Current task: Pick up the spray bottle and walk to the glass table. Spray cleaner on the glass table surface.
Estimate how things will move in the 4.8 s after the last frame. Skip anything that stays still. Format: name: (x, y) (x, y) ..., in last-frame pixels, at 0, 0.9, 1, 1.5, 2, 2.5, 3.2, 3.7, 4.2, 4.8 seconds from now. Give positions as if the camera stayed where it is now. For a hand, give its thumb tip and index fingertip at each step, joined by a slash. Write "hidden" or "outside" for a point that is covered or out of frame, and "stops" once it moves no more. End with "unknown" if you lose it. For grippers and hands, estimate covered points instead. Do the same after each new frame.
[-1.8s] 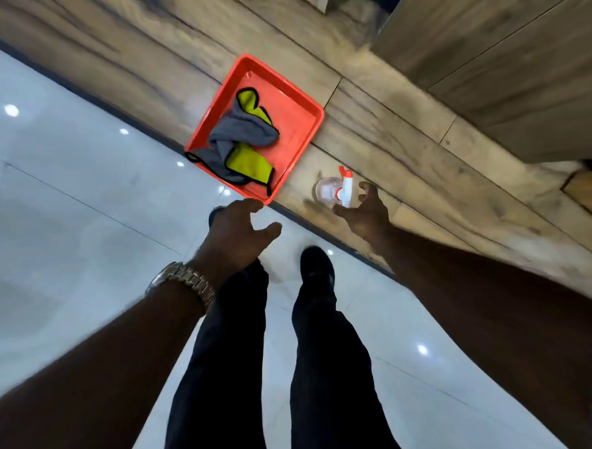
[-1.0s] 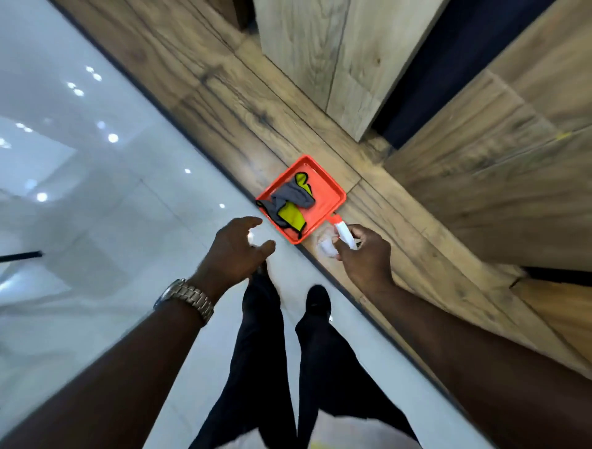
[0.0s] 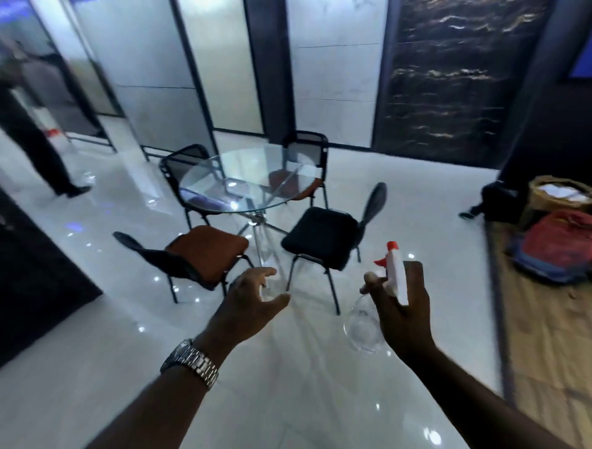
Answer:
clear spray bottle with white and red trigger: (375, 305) (269, 208) (265, 201) (268, 194) (268, 198) (268, 201) (262, 199) (252, 195) (240, 193) (239, 189)
left hand: (288, 296)/(275, 272) (233, 202)/(224, 196) (233, 198)/(224, 193) (240, 197)/(235, 195) (241, 214)/(230, 208) (240, 215)/(230, 207) (239, 214)/(231, 207) (229, 213)/(218, 206) (221, 213)/(215, 207) (220, 212)/(217, 209)
right hand: (372, 271)/(383, 259) (257, 190)/(258, 189) (256, 187)/(255, 185) (259, 184)/(259, 185) (260, 196)/(259, 194) (259, 200)/(259, 196) (252, 196)/(252, 194) (241, 192)/(241, 191) (227, 190)/(227, 188) (230, 183)/(231, 183)

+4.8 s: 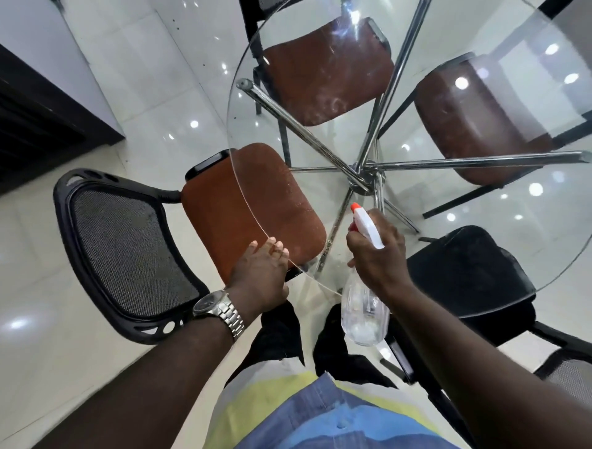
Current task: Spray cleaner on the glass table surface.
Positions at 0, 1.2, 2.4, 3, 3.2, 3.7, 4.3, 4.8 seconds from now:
clear spray bottle with white and red trigger: (364, 285) (452, 356) (451, 393) (499, 413) (507, 411) (517, 389) (501, 323) (489, 293)
left hand: (287, 278)/(287, 243) (324, 324)/(330, 287) (335, 321)/(337, 281) (366, 336)/(376, 296) (376, 331)/(388, 292) (378, 319)/(389, 278) (361, 265)/(368, 226) (360, 240)/(374, 206)
right hand: (354, 234)/(354, 233) (444, 303)/(448, 306) (419, 343)/(434, 351) (483, 357)/(487, 358) (499, 355)/(502, 358) (509, 332)/(513, 336) (484, 261)/(483, 259) (477, 234)/(481, 224)

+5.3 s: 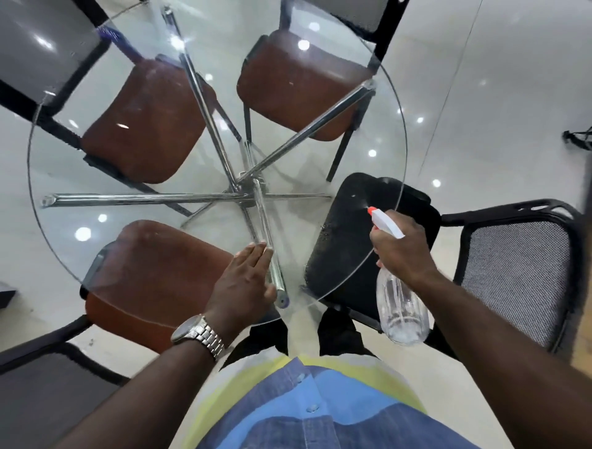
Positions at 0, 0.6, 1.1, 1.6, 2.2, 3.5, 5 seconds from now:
clear spray bottle with white and red trigger: (397, 282) (438, 314) (452, 270) (419, 235) (408, 222) (344, 330) (201, 324)
left hand: (274, 287)/(269, 251) (321, 293)/(311, 258) (327, 282)/(312, 248) (310, 272)/(294, 239) (304, 265)/(290, 231) (233, 326)/(216, 290) (137, 319)/(124, 282)
right hand: (380, 235)/(377, 234) (405, 273)/(410, 274) (426, 230)/(429, 232) (379, 200)/(380, 198) (386, 180)/(386, 181) (303, 297)/(308, 298) (173, 273)/(174, 267)

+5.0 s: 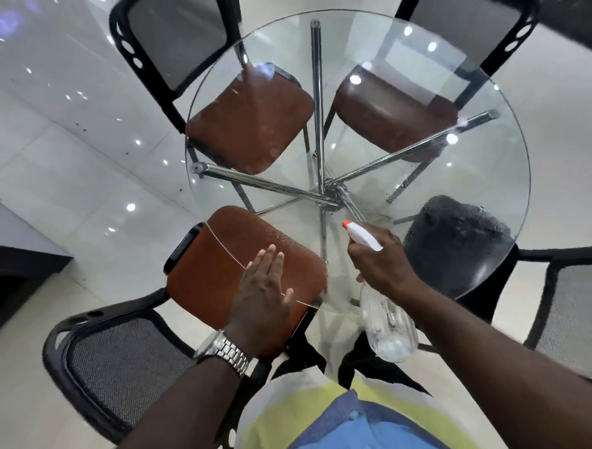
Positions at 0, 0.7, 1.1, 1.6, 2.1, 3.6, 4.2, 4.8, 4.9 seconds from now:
clear spray bottle with white and red trigger: (381, 298) (470, 330) (532, 378) outside outside outside outside outside outside
left hand: (292, 289)/(280, 251) (373, 324)/(359, 279) (428, 366)/(419, 314) outside outside outside outside outside outside
right hand: (356, 246)/(349, 241) (446, 276)/(440, 271) (513, 325)/(523, 325) outside outside outside outside outside outside

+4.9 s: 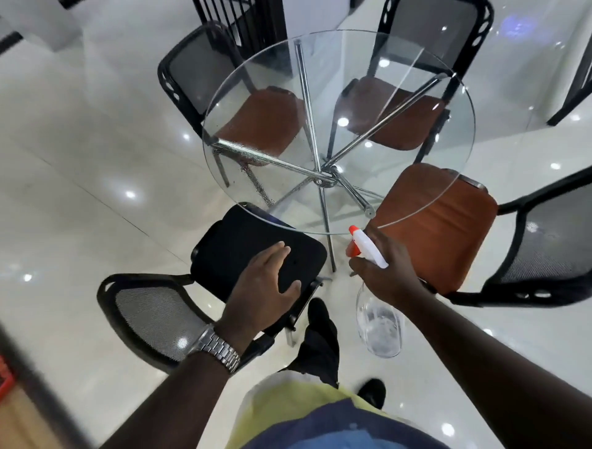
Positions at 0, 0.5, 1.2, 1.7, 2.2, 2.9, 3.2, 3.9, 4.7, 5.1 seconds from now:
clear spray bottle with white and red trigger: (376, 298) (371, 254) (357, 232) (350, 227) (405, 227) (451, 230) (461, 228) (430, 204) (408, 180) (401, 171)
left hand: (297, 280)/(287, 245) (310, 261)/(293, 228) (309, 257)/(293, 235) (305, 249)/(292, 224) (335, 249)/(323, 221) (347, 251)/(329, 224) (348, 249)/(328, 226) (345, 245)/(327, 226) (347, 222)/(333, 214) (355, 223)/(340, 211)
right hand: (354, 260)/(356, 253) (353, 225)/(354, 220) (333, 216)/(335, 213) (328, 212)/(329, 209) (381, 211)/(381, 205) (418, 215)/(424, 208) (431, 208)/(432, 207) (403, 184)/(406, 183) (383, 152)/(380, 153) (380, 143)/(380, 145)

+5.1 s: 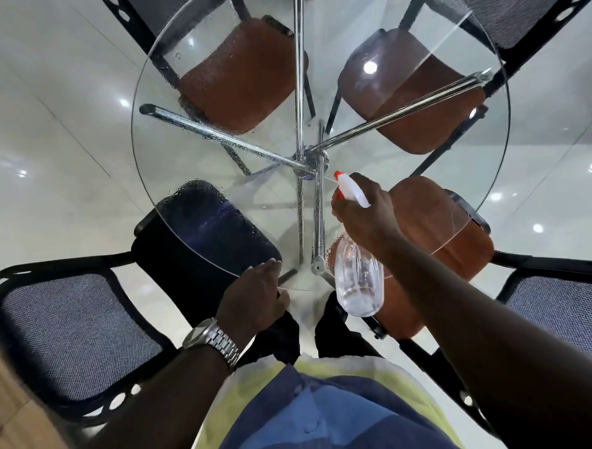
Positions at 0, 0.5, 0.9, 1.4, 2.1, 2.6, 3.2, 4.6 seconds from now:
clear spray bottle with white and red trigger: (357, 248) (381, 263) (401, 290) (403, 336) (336, 366) (284, 316) (353, 342) (462, 372)
left hand: (285, 291)/(278, 261) (298, 288)/(289, 256) (301, 292)/(295, 257) (302, 307)/(303, 270) (260, 318)/(268, 280) (237, 310)/(242, 271) (281, 305)/(294, 272) (353, 348)/(359, 300)
right hand: (341, 199)/(342, 199) (365, 216)/(366, 214) (388, 243)/(393, 233) (398, 290)/(399, 288) (335, 315)/(334, 313) (280, 275)/(281, 272) (357, 317)/(357, 311) (450, 336)/(455, 322)

